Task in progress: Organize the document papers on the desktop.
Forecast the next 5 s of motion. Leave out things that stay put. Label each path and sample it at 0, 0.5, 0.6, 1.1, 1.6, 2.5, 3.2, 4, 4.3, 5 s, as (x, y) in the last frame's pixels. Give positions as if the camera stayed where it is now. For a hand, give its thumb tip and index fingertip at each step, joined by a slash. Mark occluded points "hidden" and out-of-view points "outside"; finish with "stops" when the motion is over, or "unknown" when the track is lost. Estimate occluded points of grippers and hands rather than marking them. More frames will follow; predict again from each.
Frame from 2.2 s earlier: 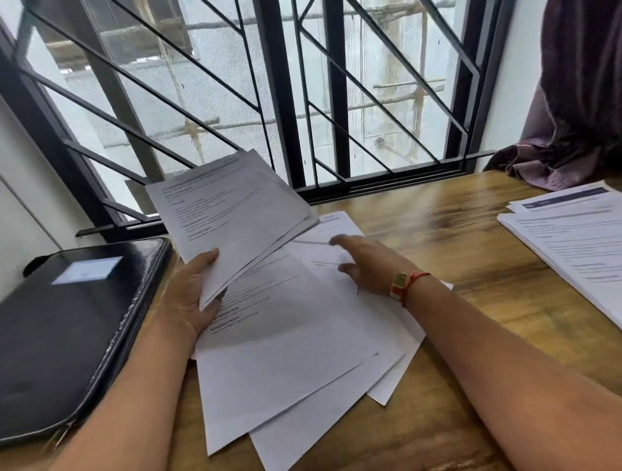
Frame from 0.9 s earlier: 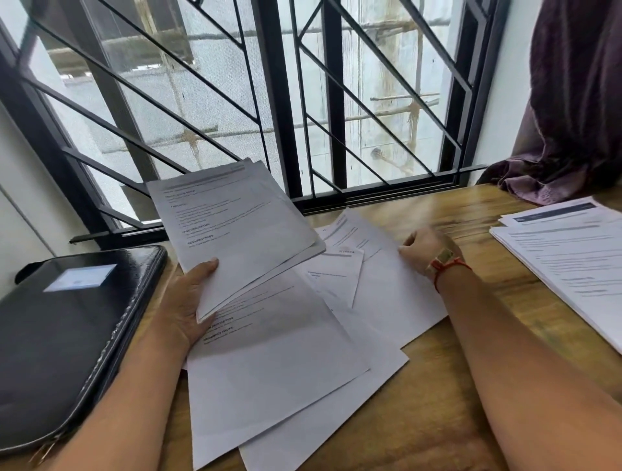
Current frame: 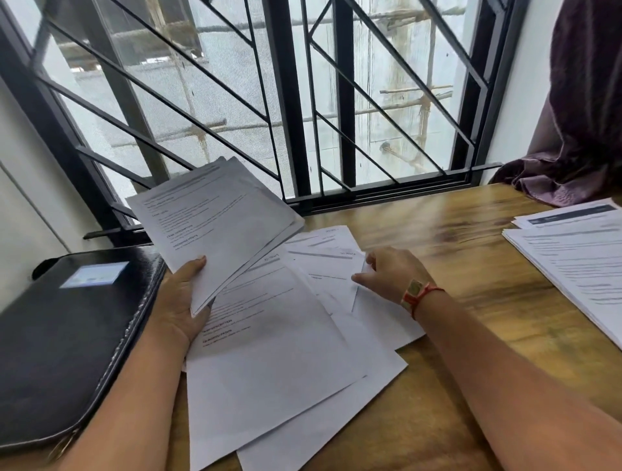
stack of printed papers: (214, 223) (255, 230) (284, 229) (415, 210) (417, 240) (539, 287) (549, 301) (542, 297) stops
printed sheet with grey header: (369, 291) (326, 276) stops
white printed sheet: (267, 357) (267, 357) (267, 357) (267, 357) (267, 357) (267, 357) (267, 357) (267, 357) (267, 357) (227, 340)
left hand: (208, 256)/(207, 248) (233, 258)/(225, 242) (259, 259)/(252, 241) (415, 276)/(395, 242) (419, 306)/(406, 285) (540, 313)/(527, 299) (496, 308)/(466, 274) (279, 308)/(255, 283) (287, 302)/(266, 275) (285, 303)/(273, 280)
right hand: (355, 274)/(368, 276) (356, 218)/(360, 255) (364, 211)/(357, 248) (526, 242)/(539, 246) (544, 287)/(543, 286) outside (575, 277)/(603, 256) (298, 305)/(322, 285) (308, 290)/(328, 262) (324, 276)/(333, 254)

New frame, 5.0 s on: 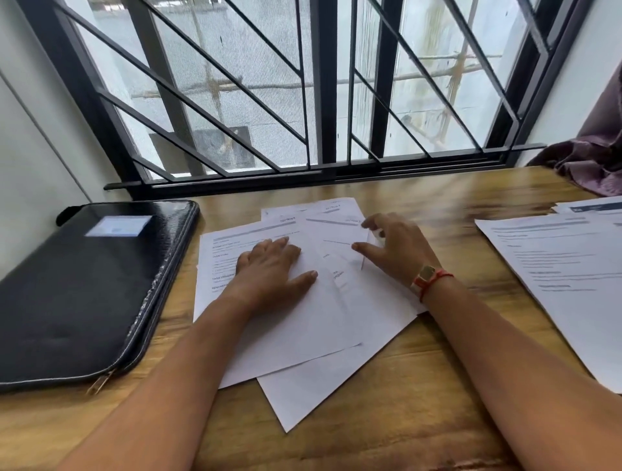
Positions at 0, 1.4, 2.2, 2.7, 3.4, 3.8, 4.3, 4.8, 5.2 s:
printed sheet with grey header: (360, 248) (360, 248) (360, 248) (360, 248) (369, 244) (386, 235) (425, 148) (460, 137) (388, 179)
sheet titled Clean Glasses and Store in Case: (355, 320) (366, 291) (354, 305) stops
left hand: (312, 270)/(299, 247) (308, 266)/(295, 237) (311, 265)/(303, 237) (316, 268)/(312, 246) (316, 267)/(310, 243) (318, 267)/(311, 243) (319, 267)/(313, 241) (320, 268)/(313, 241) (316, 260)/(312, 236)
right hand: (353, 247)/(364, 225) (391, 236)/(393, 246) (348, 249)/(361, 271) (372, 242)/(379, 241) (365, 233)/(377, 244) (402, 214)/(405, 226) (497, 151)/(486, 158) (529, 149)/(510, 160) (458, 165)/(449, 171)

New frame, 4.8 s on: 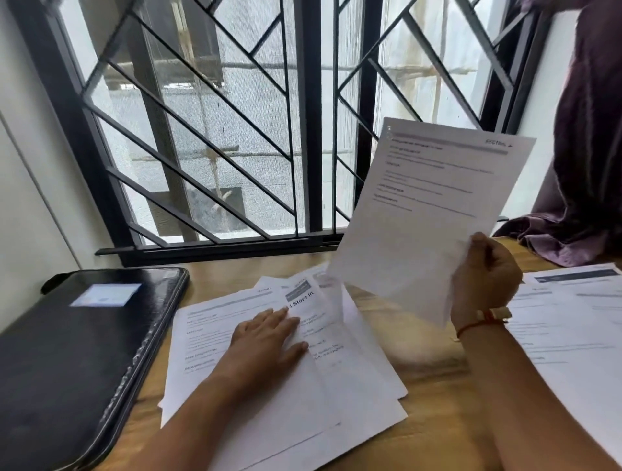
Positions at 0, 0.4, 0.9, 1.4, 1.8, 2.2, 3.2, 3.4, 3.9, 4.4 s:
printed sheet with grey header: (428, 218) (368, 253) (318, 310) (238, 266) (234, 266) (254, 274) (269, 285) (273, 287) (278, 292) (291, 293)
printed sheet with grey header: (332, 296) (332, 296) (332, 296) (332, 296) (332, 296) (332, 296) (349, 294) (354, 284) (365, 279) (371, 274)
sheet titled Clean Glasses and Store in Case: (340, 379) (340, 379) (340, 379) (340, 379) (340, 379) (350, 383) (369, 382) stops
left hand: (305, 341)/(299, 312) (301, 332)/(298, 307) (273, 302)/(281, 287) (224, 289)/(232, 284) (220, 293)/(227, 284) (231, 296)/(235, 285) (237, 298)/(248, 293) (239, 297)/(249, 291) (242, 301)/(252, 290) (252, 303)/(258, 288)
right hand: (485, 233)/(472, 240) (427, 244)/(420, 248) (368, 271)/(359, 278) (371, 286)/(368, 292) (341, 317)/(342, 296) (350, 312)/(353, 304) (348, 299)/(355, 270) (353, 292)/(368, 271) (376, 272)/(376, 268) (390, 259)/(394, 253)

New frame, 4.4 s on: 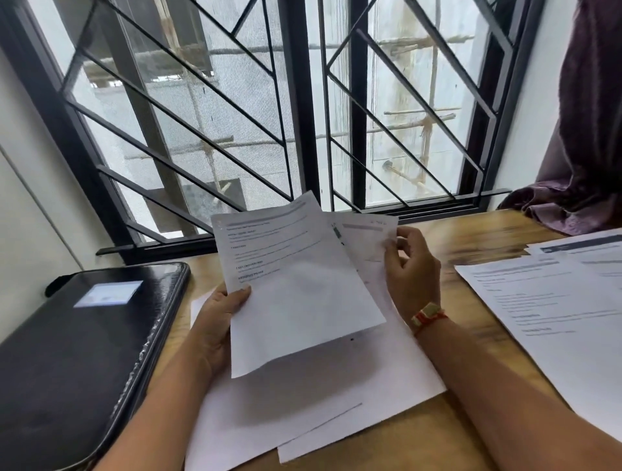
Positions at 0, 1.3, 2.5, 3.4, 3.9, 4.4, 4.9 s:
printed sheet with grey header: (292, 280) (286, 279) (301, 294) (252, 249) (237, 253) (253, 262) (271, 274)
printed sheet with grey header: (367, 254) (379, 206) (363, 266) hidden hidden hidden hidden
sheet titled Clean Glasses and Store in Case: (374, 364) (374, 364) (374, 364) (374, 364) (359, 356) (367, 336) (374, 244)
left hand: (253, 292)/(258, 277) (253, 289)/(254, 275) (263, 287)/(266, 275) (231, 277)/(237, 267) (227, 281)/(232, 273) (234, 274)/(229, 267) (239, 282)/(244, 269)
right hand: (389, 238)/(393, 232) (430, 225)/(432, 213) (368, 242)/(349, 251) (356, 274)/(366, 286) (348, 316)/(364, 293) (375, 279)/(381, 285) (430, 227)/(434, 218)

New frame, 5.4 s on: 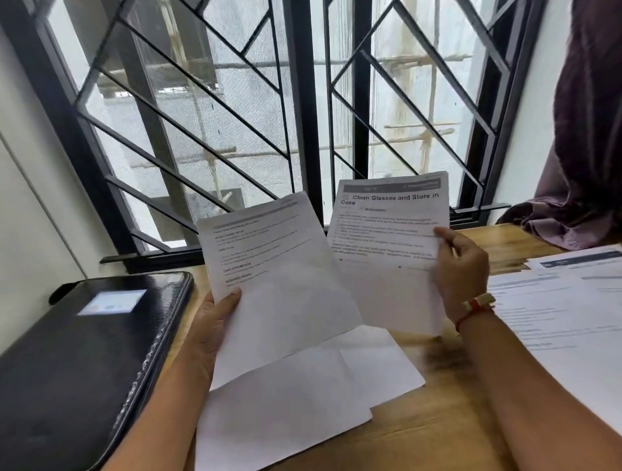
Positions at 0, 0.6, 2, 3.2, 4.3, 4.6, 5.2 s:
printed sheet with grey header: (274, 282) (289, 288) (247, 253) (264, 272) (300, 289) (292, 286) (241, 262)
sheet titled Clean Glasses and Store in Case: (391, 253) (368, 273) hidden hidden hidden hidden hidden
white printed sheet: (277, 396) (277, 396) (277, 396) (337, 277) (302, 372) (281, 367) hidden
white printed sheet: (381, 361) (381, 361) (381, 361) (381, 361) (381, 361) (381, 361) (331, 346)
left hand: (242, 292)/(248, 276) (250, 293)/(256, 280) (238, 286)/(244, 279) (239, 290)/(235, 276) (269, 302)/(270, 288) (260, 302)/(257, 280) (225, 288)/(226, 278)
right hand: (444, 240)/(437, 228) (382, 262)/(374, 247) (354, 277)/(350, 282) (376, 273)/(376, 285) (349, 278)/(336, 273) (355, 271)/(338, 266) (346, 330)/(363, 311)

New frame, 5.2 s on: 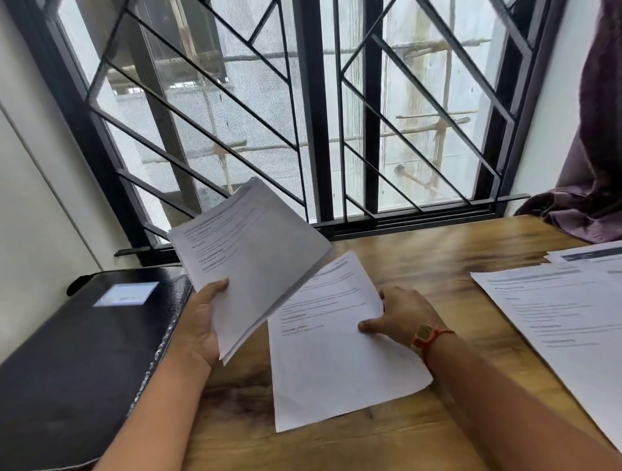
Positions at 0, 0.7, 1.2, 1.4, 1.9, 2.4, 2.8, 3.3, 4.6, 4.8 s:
printed sheet with grey header: (250, 254) (293, 277) (313, 286) (317, 276) (317, 242) (315, 237) (316, 237) (307, 244) stops
white printed sheet: (340, 340) (358, 276) (368, 368) hidden hidden hidden hidden hidden hidden hidden
left hand: (234, 281)/(236, 271) (263, 292)/(263, 272) (286, 300)/(276, 275) (283, 291)/(275, 267) (287, 289)/(285, 268) (283, 288)/(289, 275) (278, 285)/(289, 272) (271, 277)/(287, 273) (284, 285)/(288, 284) (284, 285)/(287, 284)
right hand: (356, 324)/(373, 304) (375, 263)/(361, 264) (353, 277)/(349, 264) (359, 278)/(356, 258) (365, 255)/(372, 243) (369, 259)/(369, 262) (373, 260)/(375, 267) (370, 262)/(369, 268) (365, 274)/(361, 271) (366, 274)/(363, 274)

